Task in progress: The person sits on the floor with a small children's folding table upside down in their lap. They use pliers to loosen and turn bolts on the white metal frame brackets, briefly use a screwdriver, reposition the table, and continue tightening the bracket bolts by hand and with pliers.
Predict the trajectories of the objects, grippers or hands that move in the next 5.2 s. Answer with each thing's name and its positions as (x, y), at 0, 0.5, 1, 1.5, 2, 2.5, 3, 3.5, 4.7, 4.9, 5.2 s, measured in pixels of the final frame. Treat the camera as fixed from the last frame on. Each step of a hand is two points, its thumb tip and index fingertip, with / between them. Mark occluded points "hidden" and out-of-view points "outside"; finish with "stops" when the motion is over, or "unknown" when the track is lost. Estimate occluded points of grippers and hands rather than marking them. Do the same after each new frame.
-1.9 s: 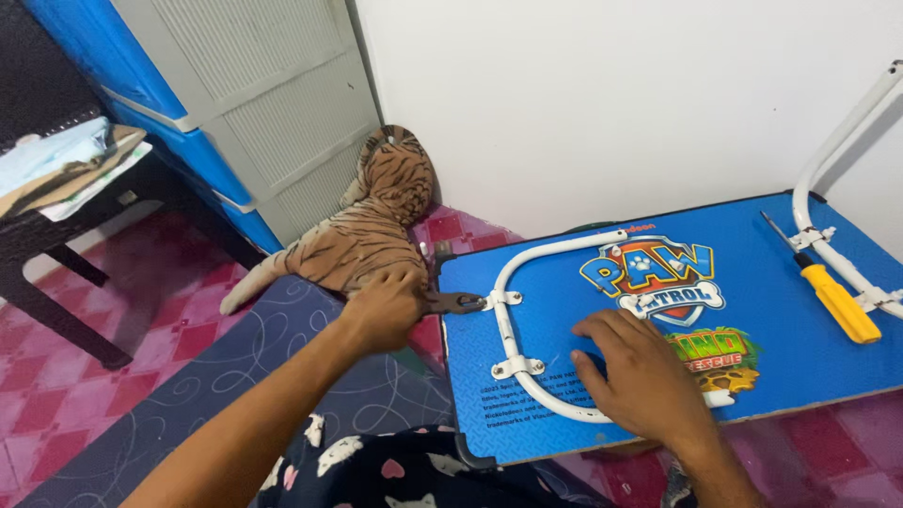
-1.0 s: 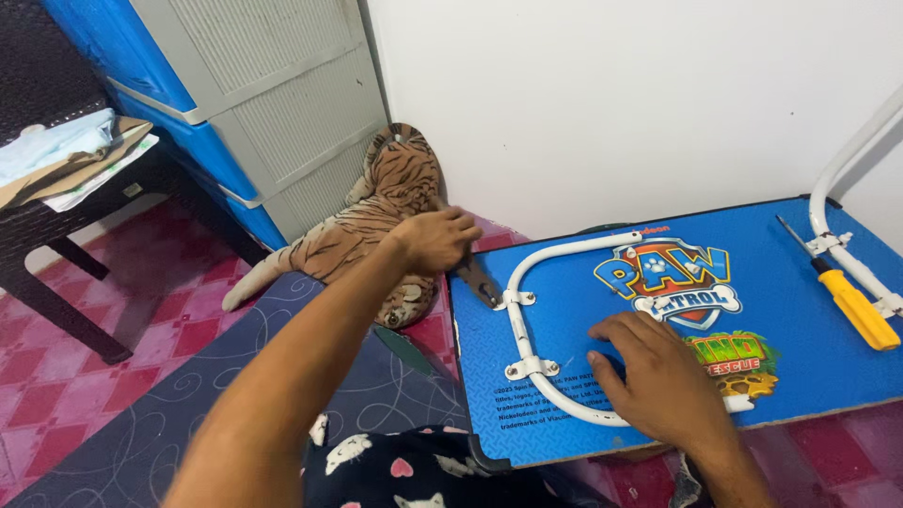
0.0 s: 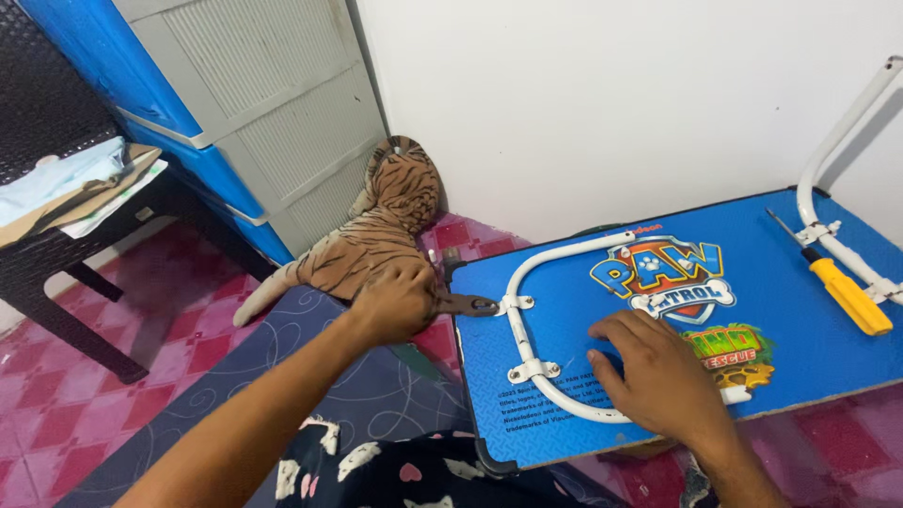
rusty metal pliers: (457, 303) (476, 273) (460, 298) (468, 329) (465, 285) (469, 281) (469, 331) (458, 309) (469, 330) (469, 334) (459, 311)
left hand: (420, 318)/(423, 306) (452, 251)/(454, 250) (419, 311)/(429, 300) (438, 380)/(435, 363) (426, 280)/(426, 275) (440, 275)/(437, 262) (447, 385)/(439, 376) (415, 340)/(421, 322) (447, 392)/(432, 380) (448, 391)/(435, 381) (417, 337)/(421, 321)

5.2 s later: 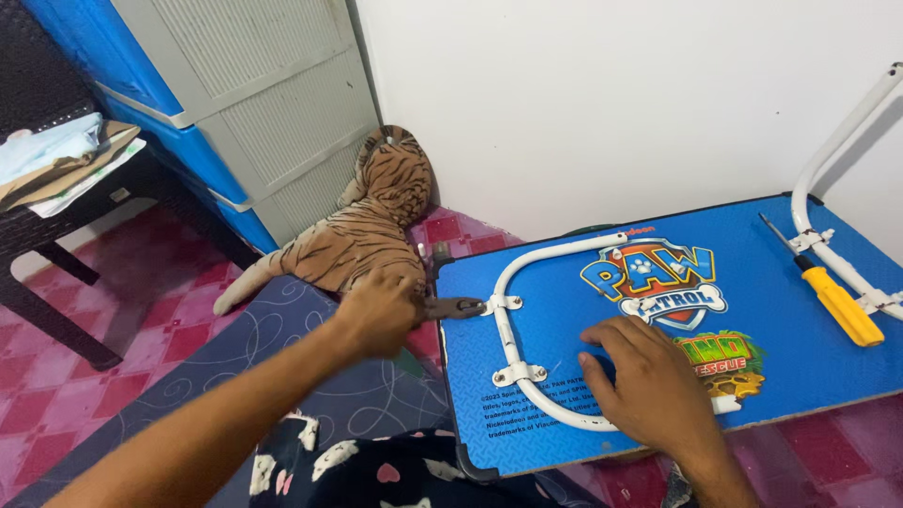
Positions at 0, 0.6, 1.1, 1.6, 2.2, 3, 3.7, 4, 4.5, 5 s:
rusty metal pliers: (444, 308) (460, 276) (467, 275) (465, 276) (453, 328) (454, 283) (447, 298) (454, 329) (445, 305) (471, 276)
left hand: (400, 333)/(405, 317) (428, 260)/(427, 255) (445, 251)/(449, 242) (447, 261)/(447, 251) (428, 382)/(419, 370) (413, 276)/(411, 268) (404, 312)/(403, 303) (431, 389)/(419, 382) (399, 322)/(400, 316) (442, 256)/(448, 247)

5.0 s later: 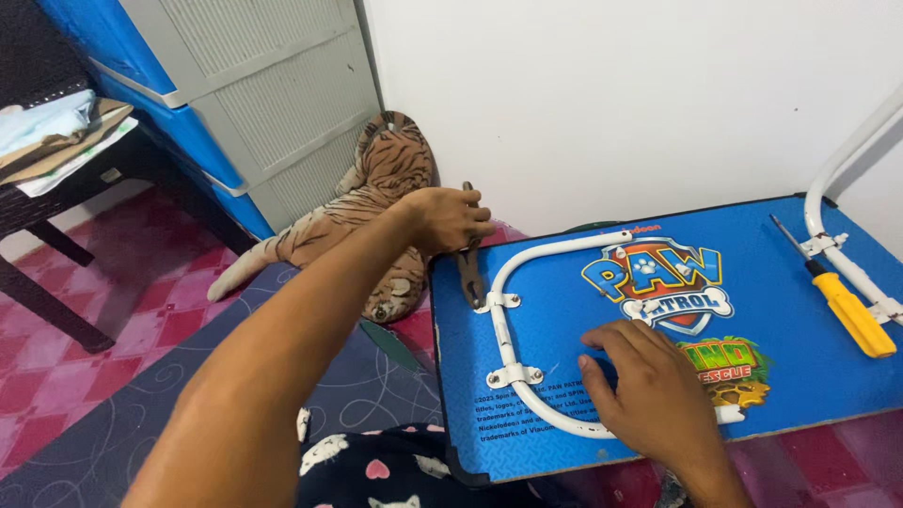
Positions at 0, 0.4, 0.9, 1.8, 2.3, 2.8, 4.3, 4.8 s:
rusty metal pliers: (468, 271) (444, 294) (449, 331) (458, 275) (443, 327) (441, 318) (450, 332) (447, 291)
left hand: (439, 249)/(446, 240) (392, 312)/(387, 294) (419, 394)/(406, 378) (426, 256)/(427, 247) (404, 374)/(395, 367) (392, 359)/(392, 338) (418, 385)/(413, 370) (414, 292)/(410, 281)
right hand: (585, 362)/(593, 343) (585, 363)/(593, 343) (587, 365)/(594, 345) (587, 364)/(595, 343) (588, 365)/(595, 344) (589, 366)/(597, 345) (506, 378)/(548, 333) (498, 385)/(519, 323)

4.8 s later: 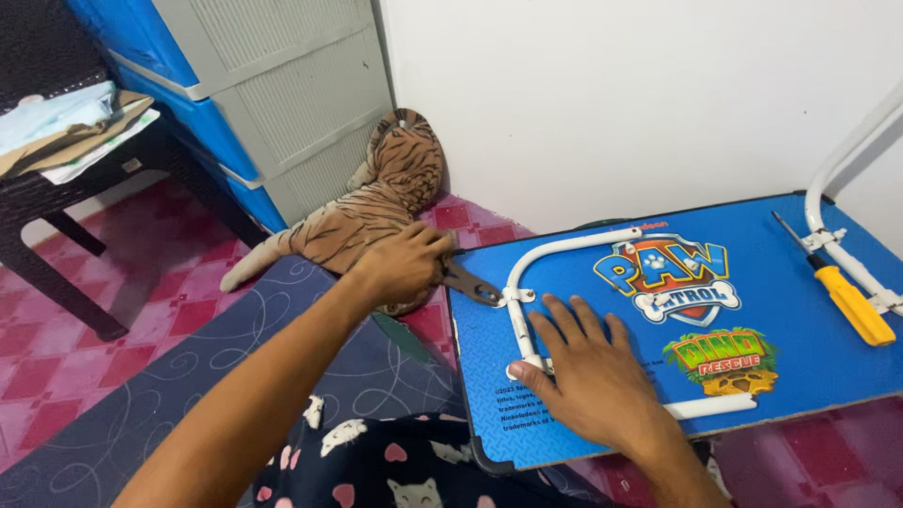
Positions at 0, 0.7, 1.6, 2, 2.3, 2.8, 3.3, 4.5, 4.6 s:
rusty metal pliers: (463, 281) (467, 317) (465, 274) (459, 289) (469, 321) (455, 297) (468, 271) (460, 281) (463, 277)
left hand: (431, 282)/(427, 271) (445, 368)/(430, 351) (425, 267)/(427, 264) (420, 301)/(410, 293) (448, 380)/(435, 369) (417, 313)/(415, 305) (436, 262)/(428, 258) (428, 284)/(418, 277) (427, 275)/(420, 269)

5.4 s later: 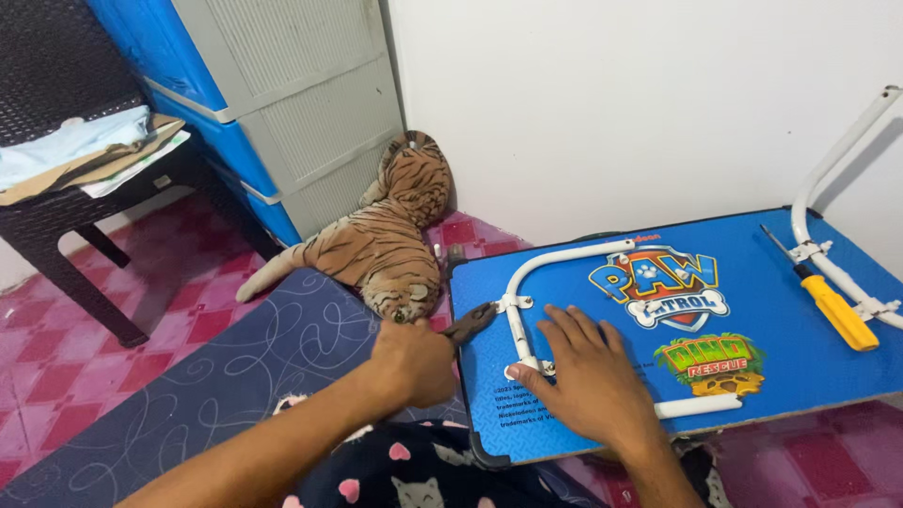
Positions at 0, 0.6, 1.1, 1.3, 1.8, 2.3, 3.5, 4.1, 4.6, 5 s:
rusty metal pliers: (464, 329) (463, 289) (470, 281) (469, 281) (462, 291) (468, 328) (470, 283) (468, 326) (466, 324) (454, 294)
left hand: (439, 373)/(429, 365) (437, 291)/(428, 282) (436, 268)/(428, 266) (439, 270)/(435, 265) (431, 292)/(413, 289) (451, 380)/(435, 369) (432, 275)/(427, 268) (445, 374)/(433, 367) (437, 367)/(429, 356) (426, 298)/(417, 286)
right hand: (515, 372)/(543, 320) (514, 372)/(542, 320) (514, 372)/(543, 320) (513, 372)/(543, 320) (514, 372)/(544, 320) (515, 372)/(544, 320) (515, 372)/(544, 320) (516, 372)/(544, 321) (526, 304)/(528, 292) (539, 301)/(529, 292)

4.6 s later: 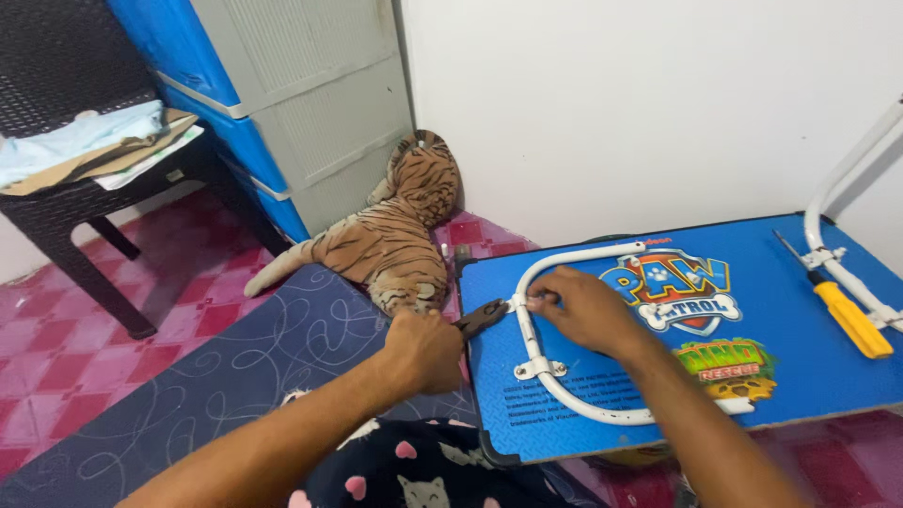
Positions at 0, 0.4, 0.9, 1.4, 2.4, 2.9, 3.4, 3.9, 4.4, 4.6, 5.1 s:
rusty metal pliers: (474, 323) (462, 292) (479, 282) (479, 320) (472, 285) (468, 294) (475, 329) (469, 307) (467, 289) (470, 285) (466, 305)
left hand: (445, 365)/(436, 354) (434, 296)/(425, 285) (444, 274)/(437, 265) (451, 370)/(440, 359) (436, 282)/(430, 271) (431, 308)/(426, 301) (456, 374)/(445, 362) (428, 322)/(428, 310) (439, 299)/(437, 283) (435, 290)/(435, 279) (432, 328)/(429, 318)
right hand: (535, 304)/(537, 291) (548, 301)/(537, 292) (542, 305)/(540, 294) (539, 303)/(542, 297) (551, 300)/(538, 289) stops

